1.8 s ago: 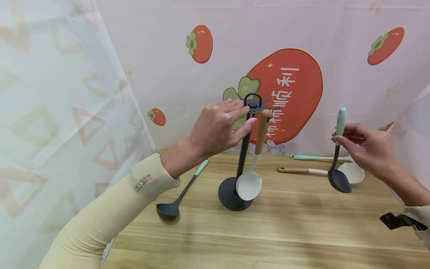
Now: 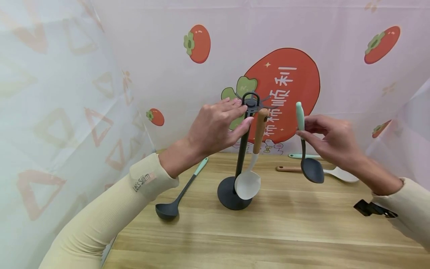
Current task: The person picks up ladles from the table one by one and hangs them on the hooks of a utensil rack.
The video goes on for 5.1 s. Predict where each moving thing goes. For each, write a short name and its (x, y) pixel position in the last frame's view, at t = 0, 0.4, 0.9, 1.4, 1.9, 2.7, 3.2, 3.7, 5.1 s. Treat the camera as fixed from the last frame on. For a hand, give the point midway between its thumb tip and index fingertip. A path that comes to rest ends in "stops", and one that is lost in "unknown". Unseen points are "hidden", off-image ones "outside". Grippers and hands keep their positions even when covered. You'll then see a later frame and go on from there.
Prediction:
dark ladle with mint handle: (303, 145) (295, 144) (289, 144) (286, 144) (281, 144) (273, 144) (266, 143) (262, 143) (259, 144)
right hand: (297, 131) (288, 128) (282, 129) (278, 130) (273, 131) (265, 129) (261, 128) (260, 129) (258, 131)

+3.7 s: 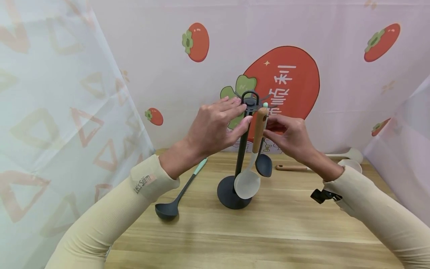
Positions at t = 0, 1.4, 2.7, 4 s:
right hand: (259, 128) (258, 131) (278, 135) (286, 147)

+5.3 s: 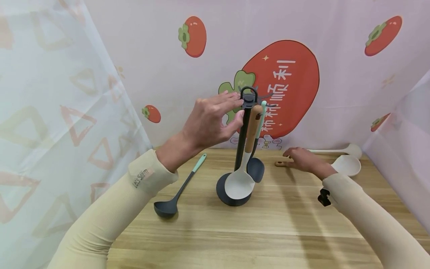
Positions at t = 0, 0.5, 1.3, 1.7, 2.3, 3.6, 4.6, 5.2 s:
white ladle with wooden handle: (333, 166) (321, 165) (319, 164) (318, 163) (319, 163) (332, 156) (343, 151) (352, 150)
right hand: (281, 162) (284, 167) (286, 167) (286, 167) (286, 166) (302, 151) (325, 138) (336, 133)

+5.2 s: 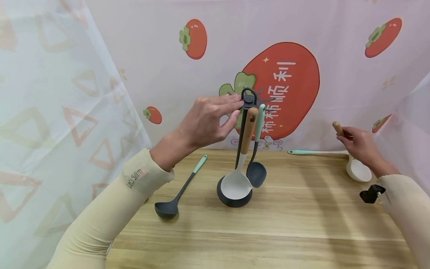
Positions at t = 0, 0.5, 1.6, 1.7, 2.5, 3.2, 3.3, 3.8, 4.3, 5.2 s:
white ladle with wooden handle: (349, 152) (353, 151) (356, 149) (354, 147) (332, 142) (324, 142) (323, 142) (316, 140) (309, 140) (293, 138)
left hand: (239, 108) (242, 112) (243, 114) (243, 115) (247, 116) (248, 116) (248, 116) (247, 115) (248, 112) (246, 111)
right hand: (336, 134) (344, 133) (351, 129) (349, 128) (327, 125) (316, 125) (315, 125) (309, 125) (303, 125) (286, 122)

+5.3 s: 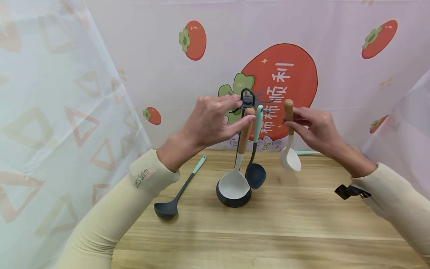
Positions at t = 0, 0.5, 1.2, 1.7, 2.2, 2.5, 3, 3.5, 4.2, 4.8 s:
white ladle with wooden handle: (291, 136) (285, 133) (279, 132) (273, 133) (270, 134) (268, 134) (266, 134) (263, 134) stops
right hand: (284, 122) (277, 116) (269, 117) (263, 118) (261, 117) (260, 118) (259, 117) (258, 117) (257, 118) (258, 121)

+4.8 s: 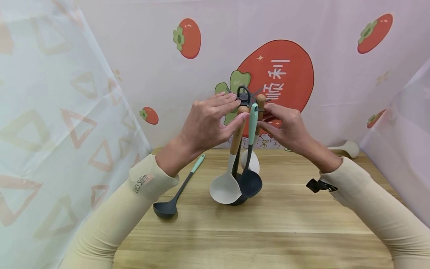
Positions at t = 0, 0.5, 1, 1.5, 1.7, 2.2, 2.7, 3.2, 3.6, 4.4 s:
right hand: (254, 119) (255, 123) (262, 130) (276, 133) (282, 131) (298, 134) (305, 141) (307, 147) (307, 150) (307, 155)

